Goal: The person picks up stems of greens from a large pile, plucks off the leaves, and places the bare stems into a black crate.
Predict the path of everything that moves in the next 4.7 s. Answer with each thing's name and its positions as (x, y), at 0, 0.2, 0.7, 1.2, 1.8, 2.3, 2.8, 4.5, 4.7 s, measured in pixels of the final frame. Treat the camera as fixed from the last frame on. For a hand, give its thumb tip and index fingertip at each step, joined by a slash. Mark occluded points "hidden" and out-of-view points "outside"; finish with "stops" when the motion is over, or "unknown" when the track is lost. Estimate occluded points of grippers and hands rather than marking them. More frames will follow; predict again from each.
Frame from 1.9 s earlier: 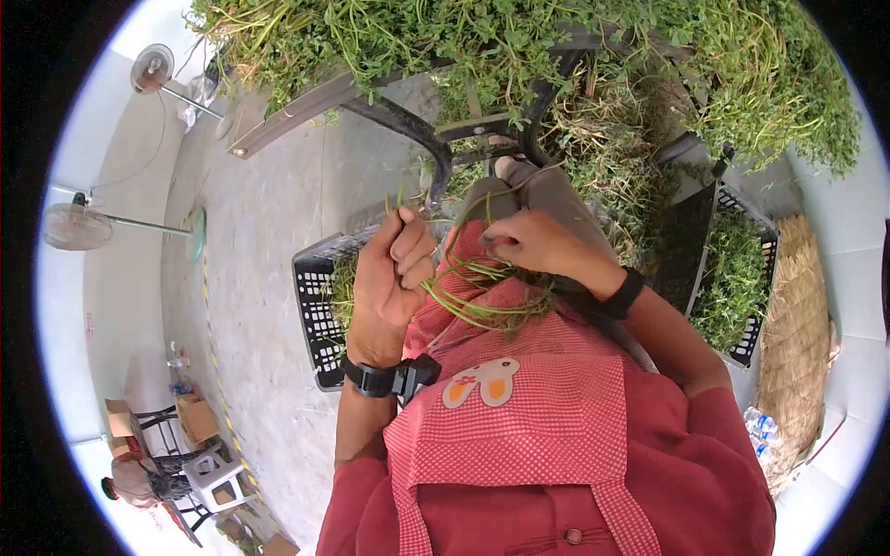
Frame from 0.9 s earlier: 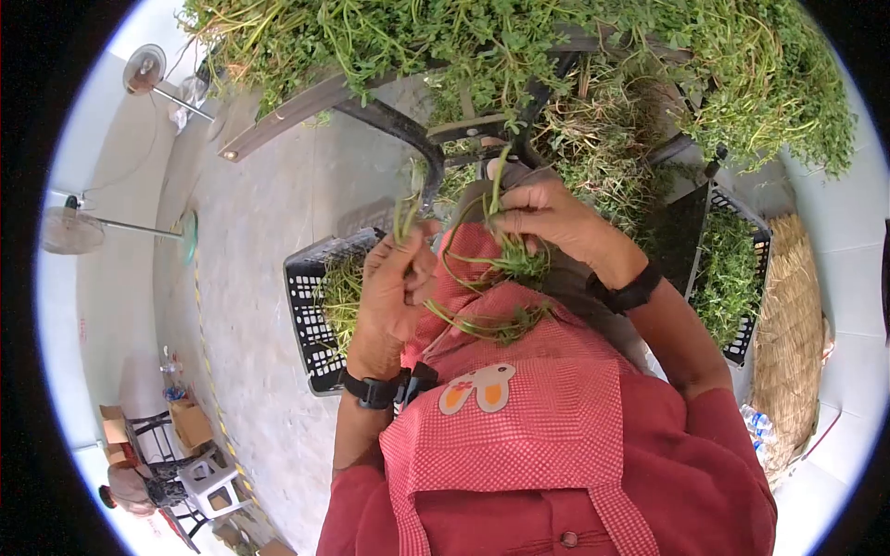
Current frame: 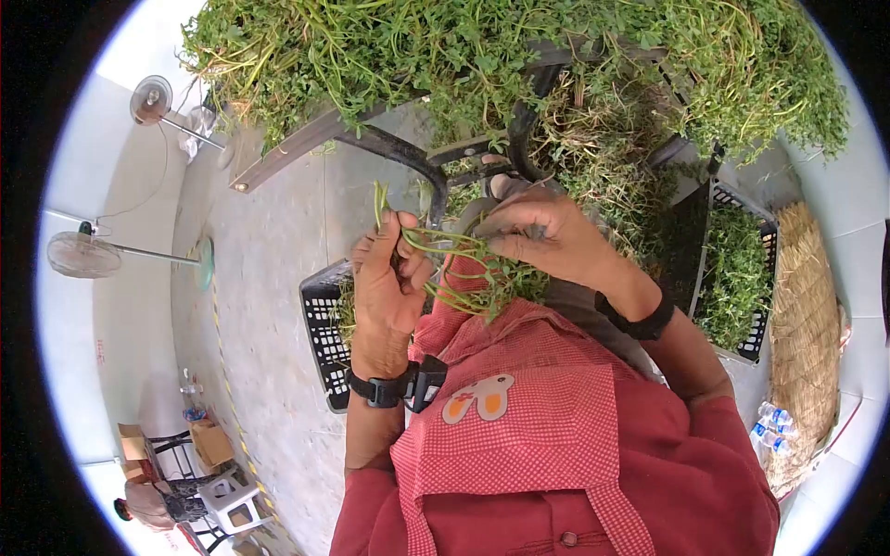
bunch of green stems: (434, 257) (440, 258) (453, 259) (457, 269) (459, 265) (469, 266) (459, 266) (443, 261) (435, 264)
left hand: (387, 216)/(406, 222) (401, 218)/(420, 225) (424, 222)/(444, 235) (428, 227)/(448, 246) (422, 224)/(442, 241) (446, 235)/(468, 253) (419, 225)/(437, 243) (392, 215)/(413, 227) (381, 215)/(391, 227)
right hand: (495, 246)/(488, 227) (495, 255)/(487, 239) (496, 266)/(501, 258) (514, 241)/(502, 237) (504, 268)/(500, 252) (520, 229)/(528, 231) (561, 212)/(549, 210) (640, 207)/(641, 206) (715, 211)/(720, 203)

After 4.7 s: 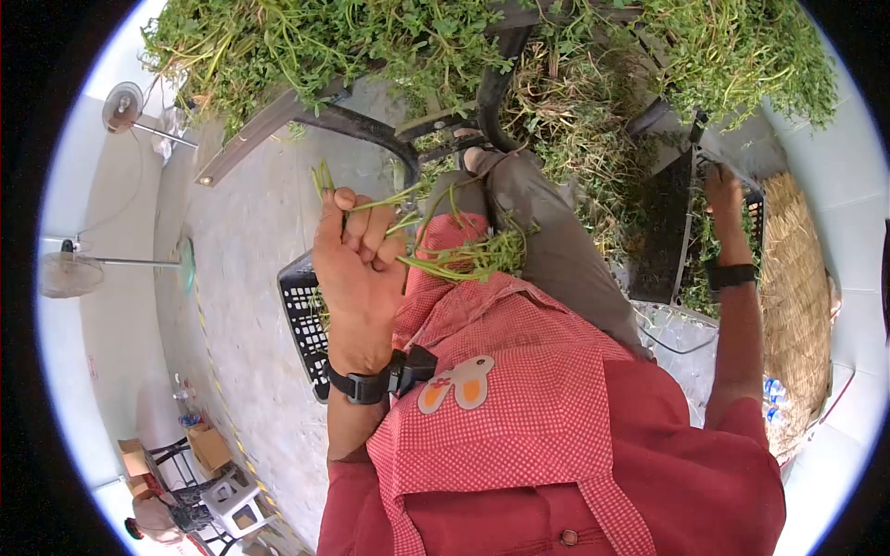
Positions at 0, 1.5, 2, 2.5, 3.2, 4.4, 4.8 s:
bunch of green stems: (396, 239) (419, 258) (428, 262) (421, 255) (421, 256) (417, 252) (433, 247)
right hand: (699, 177)/(705, 169) (502, 274)/(497, 267) (509, 218)/(515, 232) (488, 266)/(475, 269) (479, 272)/(484, 272) (484, 243)/(488, 254) (508, 237)/(517, 230)

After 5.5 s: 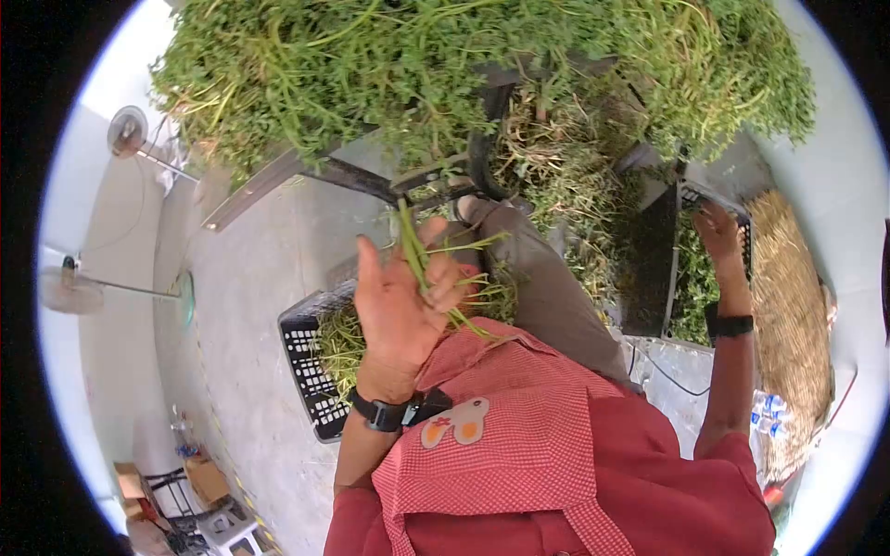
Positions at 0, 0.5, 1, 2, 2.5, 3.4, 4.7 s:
bunch of green stems: (424, 271) (428, 259) (445, 268) (419, 283) (438, 287) (427, 302) hidden
left hand: (360, 238)/(436, 224) (369, 237)/(453, 217) (395, 244)/(452, 226) (388, 244)/(425, 267) (410, 247)/(470, 237) (387, 253)/(448, 230) (384, 261)/(390, 261)
right hand: (691, 217)/(702, 201) (464, 308)/(458, 275) (471, 279)/(469, 267) (482, 260)/(480, 241) (456, 308)/(453, 287) (472, 276)/(474, 260) (493, 248)/(498, 255)

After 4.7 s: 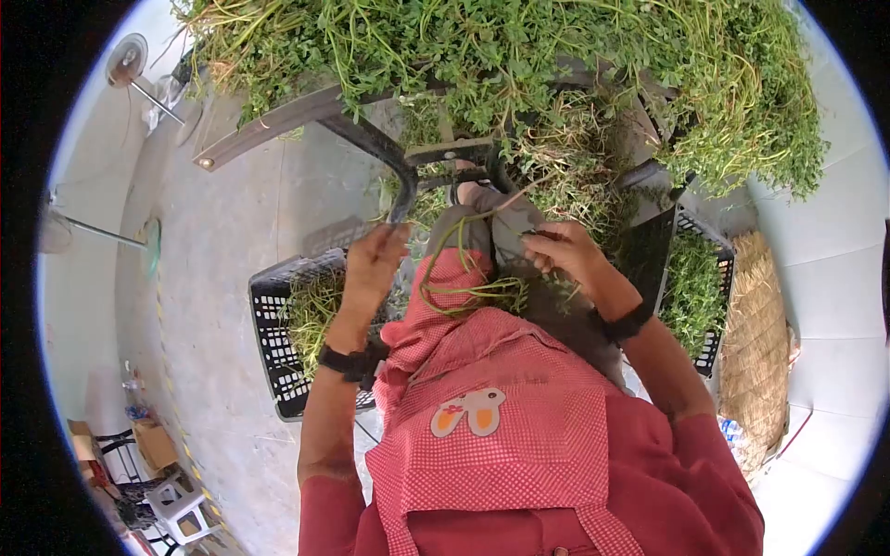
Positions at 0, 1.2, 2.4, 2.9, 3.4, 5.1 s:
long green stem with pinkish root: (459, 229) (516, 225) (569, 200) (578, 216) (633, 257) (617, 235)
bunch of leafy green sprigs: hidden (485, 304) (437, 292) (484, 296) (478, 277) (465, 243)
left hand: (403, 237)/(405, 237) (507, 226)/(508, 234) (454, 235)/(467, 240) (528, 255)/(532, 266) (497, 231)/(499, 243) (426, 177)/(454, 183)
right hand: (526, 243)/(526, 250) (541, 234)/(534, 220) (633, 199)/(614, 197) (596, 196)/(572, 194) (580, 242)/(561, 231) (601, 207)/(610, 183)

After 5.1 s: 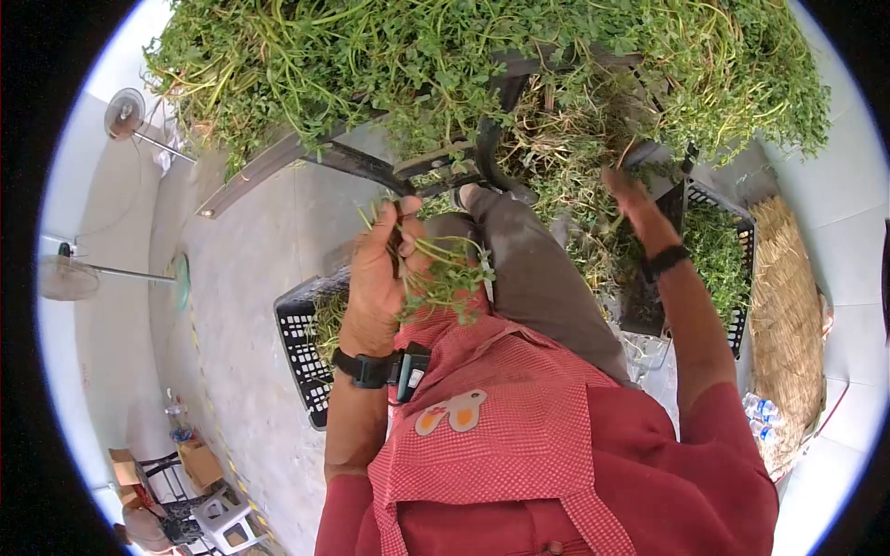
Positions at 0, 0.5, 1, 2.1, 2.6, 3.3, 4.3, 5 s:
bunch of leafy green sprigs: (428, 259) (433, 250) (456, 252) (454, 263) (459, 264) (459, 268) (465, 270) (453, 274)
left hand: (381, 204)/(410, 204) (393, 201)/(425, 206) (410, 211)/(429, 236) (390, 218)/(407, 232) (406, 206)/(425, 225) (436, 213)/(449, 250) (447, 211)/(453, 250) (414, 211)/(432, 244)
right hand: (597, 193)/(604, 166) (472, 266)/(476, 257) (509, 229)/(496, 236) (561, 226)/(561, 230) (500, 249)/(494, 239) (489, 242)/(496, 228) (491, 239)/(501, 239) (484, 275)/(483, 258)

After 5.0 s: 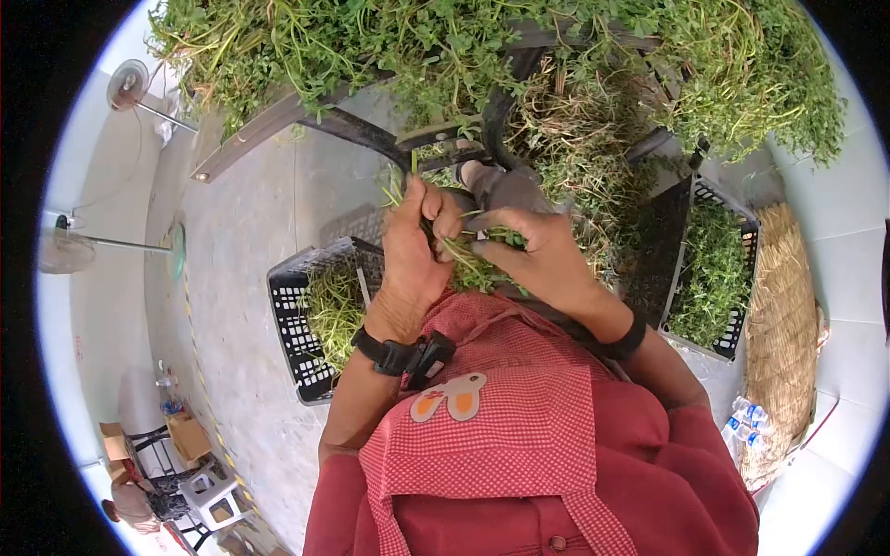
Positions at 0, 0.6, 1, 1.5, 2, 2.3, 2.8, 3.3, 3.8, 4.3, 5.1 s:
bunch of leafy green sprigs: (451, 245) (431, 242) (449, 241) (454, 267) (443, 269) (462, 274) (472, 279) (459, 288) (472, 274) (439, 278) (419, 273)
left hand: (413, 176)/(430, 211) (383, 173)/(392, 207) (392, 172)/(416, 204) (411, 207)/(447, 247) (364, 211)/(394, 243) (384, 209)/(414, 240) (411, 211)/(444, 248) (384, 212)/(410, 253) (416, 216)/(433, 258) (365, 213)/(375, 250) (337, 215)/(346, 244)
right hand: (483, 247)/(483, 230) (734, 220)/(743, 198) (506, 272)/(510, 255) (526, 280)/(527, 268) (589, 244)/(569, 237) (522, 278)/(525, 251) (529, 275)/(531, 261) (570, 203)/(570, 199) (512, 251)/(520, 239) (516, 263)/(529, 285) (580, 244)/(570, 253)

